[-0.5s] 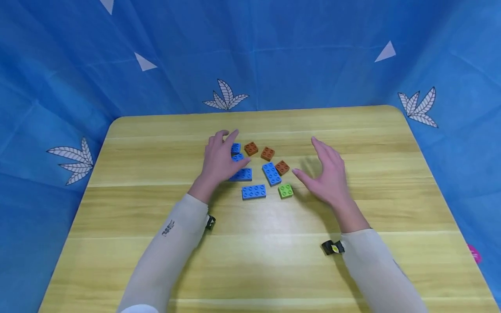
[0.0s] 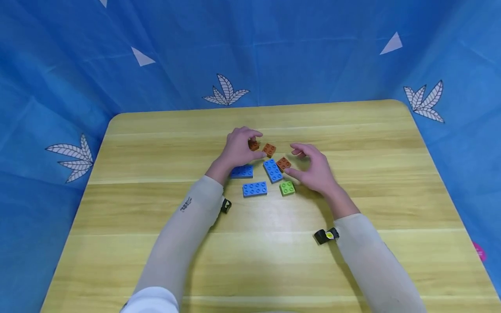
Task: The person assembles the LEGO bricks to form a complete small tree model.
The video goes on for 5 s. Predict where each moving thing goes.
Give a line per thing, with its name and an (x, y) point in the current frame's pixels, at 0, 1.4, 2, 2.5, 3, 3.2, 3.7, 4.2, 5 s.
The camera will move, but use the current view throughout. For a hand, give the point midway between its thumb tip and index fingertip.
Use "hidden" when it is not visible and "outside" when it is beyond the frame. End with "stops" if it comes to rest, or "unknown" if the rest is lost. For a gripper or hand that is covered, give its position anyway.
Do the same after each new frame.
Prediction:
brown 2x2 brick: (269, 150) (269, 148) (269, 146) (267, 151) (279, 160) (286, 165) stops
brown 2x2 brick: (283, 164) (282, 164) (283, 163) (294, 167) (303, 169) (305, 169) (302, 167) (299, 164) (291, 164)
left hand: (266, 145) (271, 148) (270, 145) (268, 150) (280, 160) (288, 165) stops
right hand: (290, 158) (283, 165) (285, 163) (296, 167) (305, 171) (307, 171) (304, 169) (301, 166) (293, 166)

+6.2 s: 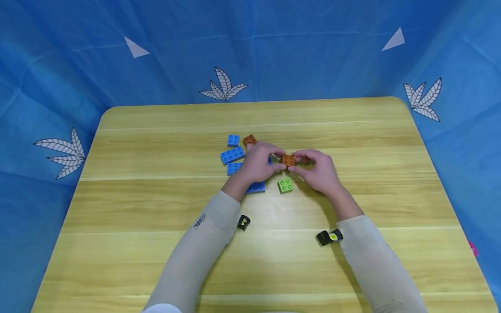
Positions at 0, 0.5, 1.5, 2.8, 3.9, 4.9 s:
brown 2x2 brick: (250, 140) (250, 140) (250, 140) (249, 139) (282, 154) (287, 157)
left hand: (287, 159) (286, 160) (286, 161) (255, 139) (288, 155) (291, 158)

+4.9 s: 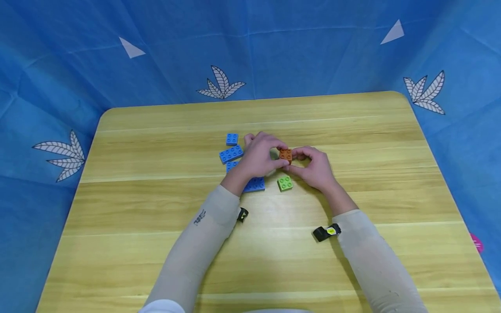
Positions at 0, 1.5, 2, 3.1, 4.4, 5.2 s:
blue 2x4 brick: (266, 157) (266, 157) (266, 157) (264, 160) (265, 155) (275, 150)
left hand: (290, 156) (286, 155) (286, 155) (267, 156) (266, 155) (276, 152)

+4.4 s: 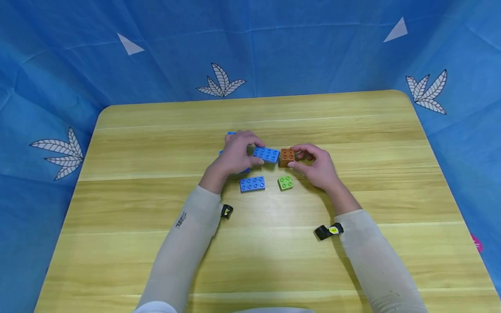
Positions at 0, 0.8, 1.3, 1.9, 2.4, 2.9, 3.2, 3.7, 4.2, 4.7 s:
blue 2x4 brick: (266, 155) (276, 150) stops
left hand: (267, 154) (277, 151) (277, 152) (278, 152) (277, 152) (277, 152) (276, 151) (256, 167) (252, 186) (254, 185)

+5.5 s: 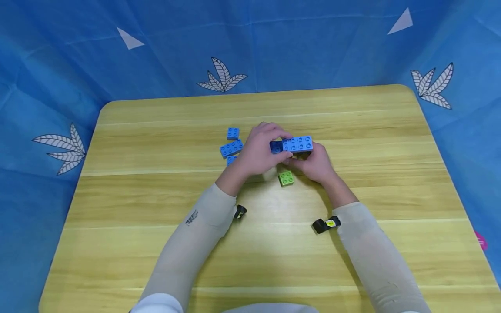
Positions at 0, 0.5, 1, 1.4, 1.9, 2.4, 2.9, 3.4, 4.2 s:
left hand: (293, 147) (297, 147) (296, 148) (292, 146) (290, 147) (290, 147) (290, 147) (289, 147) (239, 149)
right hand: (288, 154) (289, 154) (301, 149) (298, 148) (298, 148) (297, 148) (296, 148) (298, 148) (301, 148)

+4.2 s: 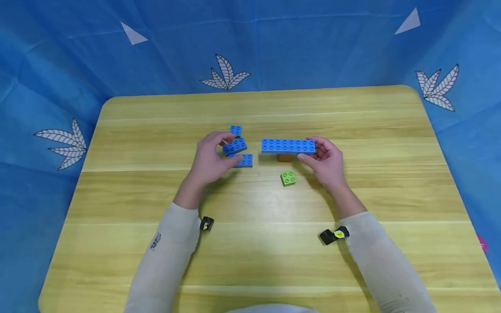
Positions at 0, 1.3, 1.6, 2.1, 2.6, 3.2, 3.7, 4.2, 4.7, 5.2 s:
blue 2x4 brick: (243, 161) (242, 161) (243, 162) (245, 156) (248, 139) (274, 137) (280, 138) stops
left hand: (242, 148) (241, 161) (242, 163) (243, 158) (248, 142) (271, 140) (278, 141) stops

